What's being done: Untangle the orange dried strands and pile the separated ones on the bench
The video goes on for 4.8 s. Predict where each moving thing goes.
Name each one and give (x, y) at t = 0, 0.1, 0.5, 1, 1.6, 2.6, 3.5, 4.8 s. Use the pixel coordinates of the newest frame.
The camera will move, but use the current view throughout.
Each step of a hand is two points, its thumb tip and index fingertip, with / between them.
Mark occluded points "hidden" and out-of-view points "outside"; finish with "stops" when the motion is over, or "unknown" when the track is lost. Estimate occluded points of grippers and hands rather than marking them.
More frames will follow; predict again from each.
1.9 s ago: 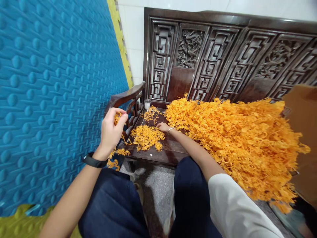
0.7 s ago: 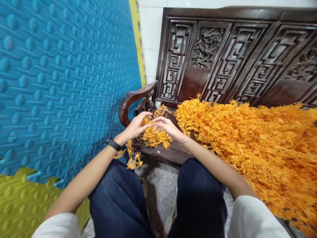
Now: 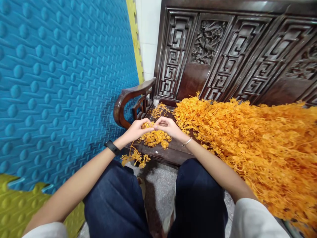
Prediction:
orange branching strand: (137, 147) (138, 146) (141, 143) (137, 141) (148, 140) (141, 145) (147, 140) (146, 147)
left hand: (155, 129)/(152, 128) (155, 127)/(153, 129) (157, 125)/(154, 129) (148, 121)/(146, 125) (151, 121)/(154, 118) (154, 124)/(153, 125) (153, 124)/(149, 125) (160, 126)/(159, 129)
right hand: (154, 127)/(157, 126) (155, 126)/(158, 125) (157, 126)/(158, 126) (173, 120)/(174, 120) (162, 127)/(160, 125) (156, 115)/(157, 111) (157, 122)/(160, 119) (160, 124)/(165, 119)

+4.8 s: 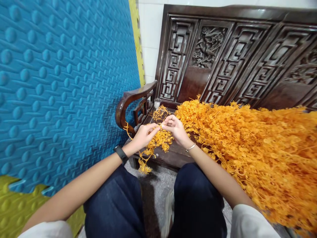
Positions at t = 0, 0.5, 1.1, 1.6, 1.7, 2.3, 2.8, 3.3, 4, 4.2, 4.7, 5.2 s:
left hand: (161, 129)/(161, 132) (162, 129)/(162, 133) (163, 129)/(163, 130) (154, 128)/(155, 131) (150, 127)/(152, 129) (156, 128)/(155, 122) (161, 141)/(159, 126) (156, 137)/(151, 139) (159, 134)/(159, 137) (159, 135)/(158, 141) (158, 138)/(155, 142) (158, 129)/(155, 133)
right hand: (161, 126)/(167, 122) (162, 129)/(167, 123) (165, 124)/(171, 122) (179, 122)/(183, 118) (174, 124)/(178, 119) (163, 126)/(164, 124) (155, 137)/(154, 134) (161, 127)/(161, 126) (162, 127)/(163, 127) (163, 124)/(166, 125) (169, 125)/(172, 124) (167, 128)/(167, 127)

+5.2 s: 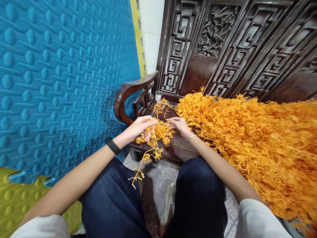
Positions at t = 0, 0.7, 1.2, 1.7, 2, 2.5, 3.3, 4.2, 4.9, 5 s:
orange branching strand: (152, 147) (154, 151) (150, 145) (148, 146) (150, 149) (150, 141) (152, 136) (150, 147) (153, 148) (156, 146)
left hand: (158, 122)/(156, 126) (155, 124)/(154, 127) (163, 130)/(160, 127) (162, 127)/(154, 135) (162, 133)/(154, 141) (161, 121)/(158, 130) (155, 126)/(155, 118) (158, 124)/(155, 128) stops
right hand: (168, 121)/(168, 121) (152, 136)/(147, 136) (156, 125)/(158, 125) (161, 119)/(168, 116) (181, 109)/(187, 109) (167, 120)/(168, 119) (162, 114)/(159, 121) (161, 118)/(165, 119) (178, 112)/(180, 113) (185, 112)/(188, 112)

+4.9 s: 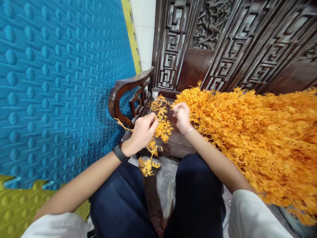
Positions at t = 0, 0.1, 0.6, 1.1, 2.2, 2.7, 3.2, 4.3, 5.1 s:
orange branching strand: (151, 147) (153, 144) (149, 135) (150, 132) (148, 121) (157, 114) (157, 123) (150, 119) (149, 109)
left hand: (157, 120)/(154, 127) (156, 121)/(153, 128) (153, 118)/(152, 121) (150, 115)/(149, 115) (140, 107)/(142, 104) (157, 130)/(157, 98) (155, 124)/(147, 95) (150, 113)/(146, 115) (157, 126)/(147, 101)
right hand: (175, 109)/(177, 109) (182, 108)/(185, 108) (163, 118)/(167, 117) (163, 121)/(163, 120) (156, 121)/(154, 113) (150, 130)/(147, 120) (152, 125)/(151, 125) (152, 124)/(144, 127) (149, 123)/(143, 126)

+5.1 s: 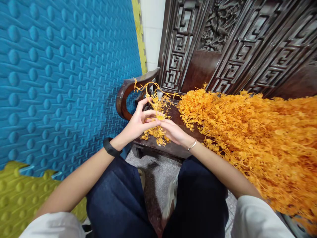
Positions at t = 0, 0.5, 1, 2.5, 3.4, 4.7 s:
orange branching strand: (156, 107) (154, 107) (156, 104) (154, 92) (148, 104) hidden
left hand: (162, 123)/(153, 100) (160, 121)/(152, 100) (163, 118)/(158, 102) (158, 105)/(155, 95) (150, 106)/(147, 106) unknown
right hand: (155, 121)/(149, 123) (164, 116)/(162, 116) (164, 116)/(167, 115) (162, 99)/(163, 100) (171, 108)/(172, 109) (174, 103)/(173, 103)

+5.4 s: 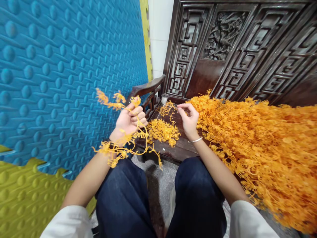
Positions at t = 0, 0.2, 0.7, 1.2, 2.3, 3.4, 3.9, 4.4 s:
orange branching strand: (130, 131) (141, 133) (153, 128) (157, 122) (159, 125) (165, 119) (158, 122) (155, 123)
left hand: (137, 94)/(129, 117) (157, 113)/(145, 125) (157, 112)/(161, 124) (168, 123)/(168, 122) (167, 120)/(162, 124) (166, 119)/(163, 126) (160, 113)/(160, 117) (158, 115)/(160, 116)
right hand: (179, 108)/(177, 108) (172, 113)/(167, 109) (165, 119)/(169, 119) (168, 116)/(173, 115) (166, 119)/(172, 115) (168, 112)/(172, 109) (185, 111)/(188, 110) (174, 118)/(174, 116)

